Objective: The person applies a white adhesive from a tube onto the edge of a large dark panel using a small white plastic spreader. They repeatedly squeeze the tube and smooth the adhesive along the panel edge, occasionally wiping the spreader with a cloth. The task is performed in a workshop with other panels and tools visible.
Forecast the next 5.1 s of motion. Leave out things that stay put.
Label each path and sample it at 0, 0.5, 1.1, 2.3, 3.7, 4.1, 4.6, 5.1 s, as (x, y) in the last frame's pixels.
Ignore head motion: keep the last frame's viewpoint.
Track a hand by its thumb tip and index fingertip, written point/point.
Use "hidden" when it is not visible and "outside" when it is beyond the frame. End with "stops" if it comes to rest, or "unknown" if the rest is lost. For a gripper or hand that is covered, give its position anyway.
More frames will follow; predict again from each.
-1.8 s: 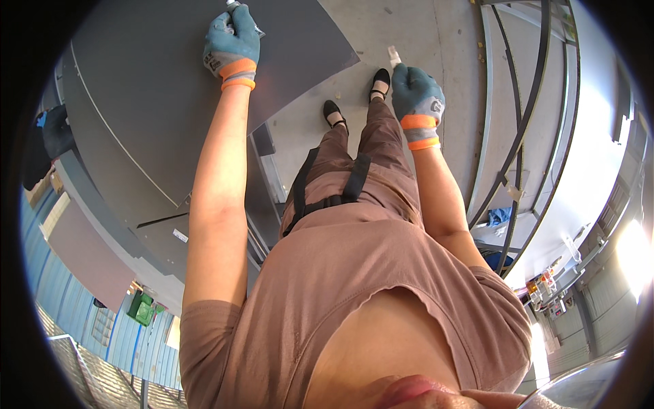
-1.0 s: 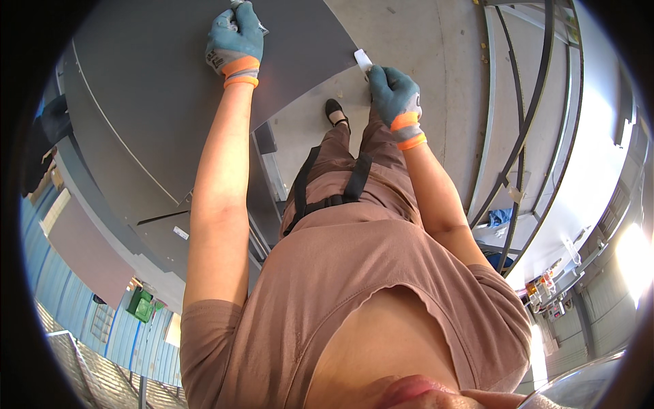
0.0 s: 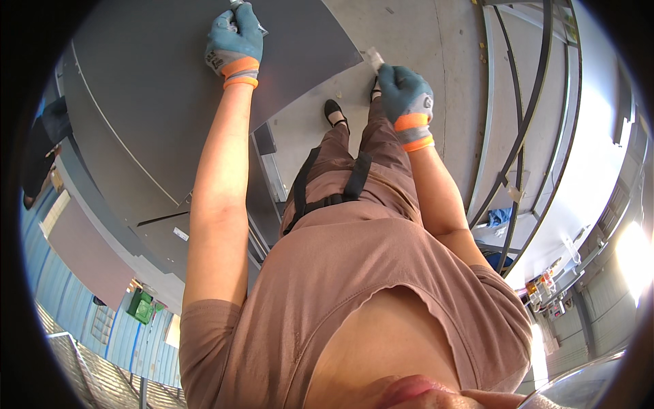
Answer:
small white plastic spreader: (375, 59) (369, 56) (376, 74) (365, 58) (387, 55) (370, 55) (370, 75) (361, 59)
right hand: (385, 67)/(388, 82) (380, 65)/(381, 79) (384, 83)/(384, 91) (375, 68)/(376, 80) (394, 65)/(396, 76) (381, 64)/(376, 75) (381, 81)/(382, 94) (373, 69)/(377, 80)

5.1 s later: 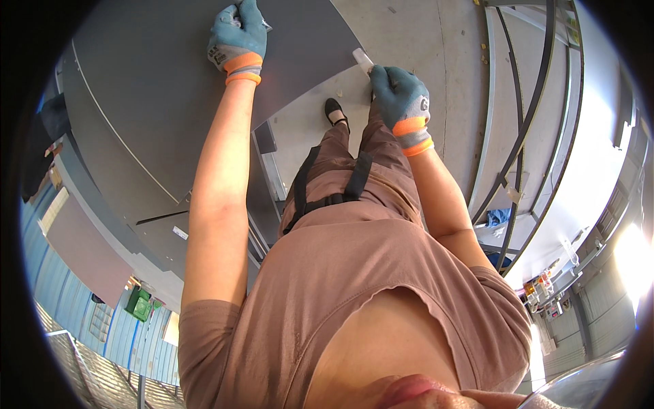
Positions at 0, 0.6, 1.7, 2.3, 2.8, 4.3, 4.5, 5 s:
small white plastic spreader: (364, 60) (387, 56) (367, 64) (377, 69) (366, 58) (374, 83) (380, 83) (364, 58)
right hand: (375, 71)/(379, 82) (396, 64)/(388, 74) (379, 73)/(379, 85) (388, 78)/(387, 93) (379, 64)/(379, 79) (385, 90)/(387, 100) (390, 92)/(391, 104) (378, 67)/(378, 80)

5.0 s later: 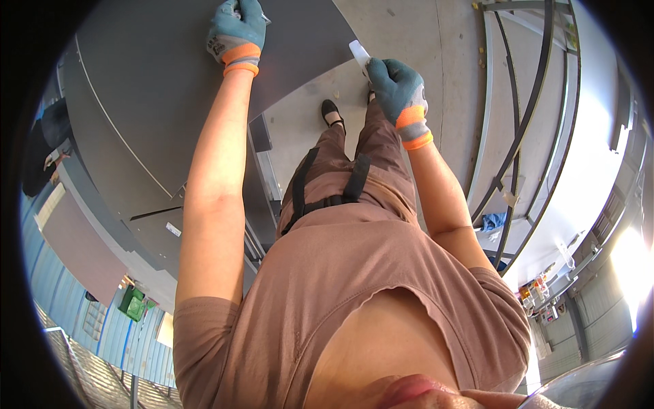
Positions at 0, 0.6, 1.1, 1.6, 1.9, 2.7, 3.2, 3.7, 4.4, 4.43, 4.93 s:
small white plastic spreader: (360, 54) (369, 54) (366, 54) (366, 66) (378, 71) (386, 46) (366, 51) (369, 61) (366, 51) (367, 50) (373, 46)
right hand: (374, 63)/(373, 76) (377, 65)/(383, 75) (375, 61)/(368, 71) (375, 72)/(375, 83) (385, 80)/(385, 91) (394, 55)/(397, 63) (377, 58)/(379, 69) (380, 67)/(382, 76) (379, 58)/(382, 69) (381, 57)/(383, 68) (384, 54)/(385, 63)

